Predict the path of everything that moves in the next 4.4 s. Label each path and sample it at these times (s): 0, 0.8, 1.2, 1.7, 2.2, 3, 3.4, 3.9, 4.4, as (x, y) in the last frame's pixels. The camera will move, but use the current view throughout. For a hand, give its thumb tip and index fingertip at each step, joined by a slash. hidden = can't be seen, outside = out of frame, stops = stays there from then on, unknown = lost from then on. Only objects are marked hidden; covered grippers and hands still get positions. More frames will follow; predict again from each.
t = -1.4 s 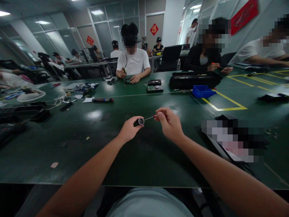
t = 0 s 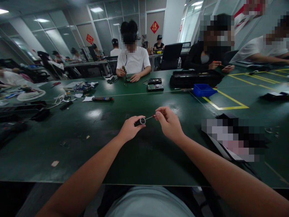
right hand: (157, 113)/(155, 112) (162, 108)/(159, 111) (160, 109)/(158, 112) (157, 115)/(155, 118) (156, 113)/(153, 117) (162, 107)/(160, 110) (158, 111)/(156, 113) stops

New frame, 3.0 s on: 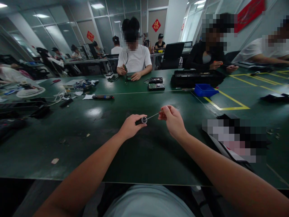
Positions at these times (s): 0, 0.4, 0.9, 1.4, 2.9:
right hand: (163, 105)/(161, 109) (159, 110)/(157, 112) stops

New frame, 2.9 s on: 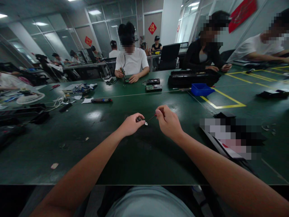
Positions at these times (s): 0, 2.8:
black cylindrical part with silver rim: (140, 119) (23, 142)
left hand: (145, 122)/(144, 120) (24, 140)/(22, 136)

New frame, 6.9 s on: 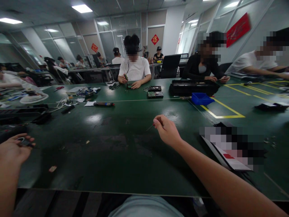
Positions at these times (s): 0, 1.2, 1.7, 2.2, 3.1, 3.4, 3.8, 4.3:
black cylindrical part with silver rim: (24, 142) (143, 130) (140, 127) stops
left hand: (24, 142)/(24, 137) (144, 132)/(148, 129) (142, 130)/(145, 123) stops
right hand: (155, 120)/(154, 122) (157, 117)/(157, 120) (157, 118)/(155, 117) (154, 120)/(156, 124) (157, 120)/(153, 116) (158, 120)/(155, 118) (159, 115)/(157, 118) (161, 115)/(159, 118)

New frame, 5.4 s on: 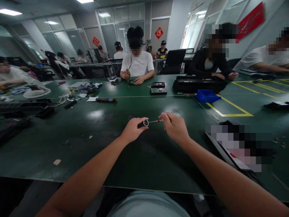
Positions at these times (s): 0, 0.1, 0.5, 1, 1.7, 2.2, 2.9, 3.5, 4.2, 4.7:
right hand: (162, 114)/(159, 119) (162, 114)/(159, 114) (163, 114)/(158, 116) (163, 115)/(160, 115) (162, 116)/(159, 112) (162, 116)/(159, 112) (162, 117)/(157, 115) (161, 114)/(159, 116) (164, 113)/(162, 116) (161, 116)/(159, 118)

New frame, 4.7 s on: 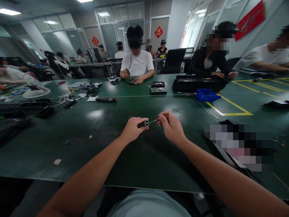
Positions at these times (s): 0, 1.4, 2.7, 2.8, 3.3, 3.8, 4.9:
black cylindrical part with silver rim: (144, 124) (143, 123) (144, 124) (144, 124) (144, 124) (140, 116) (149, 127)
left hand: (148, 127)/(149, 119) (147, 127)/(147, 119) (147, 129)/(148, 121) (147, 129)/(148, 122) (147, 129)/(148, 122) (142, 118)/(143, 114) (153, 129)/(151, 129)

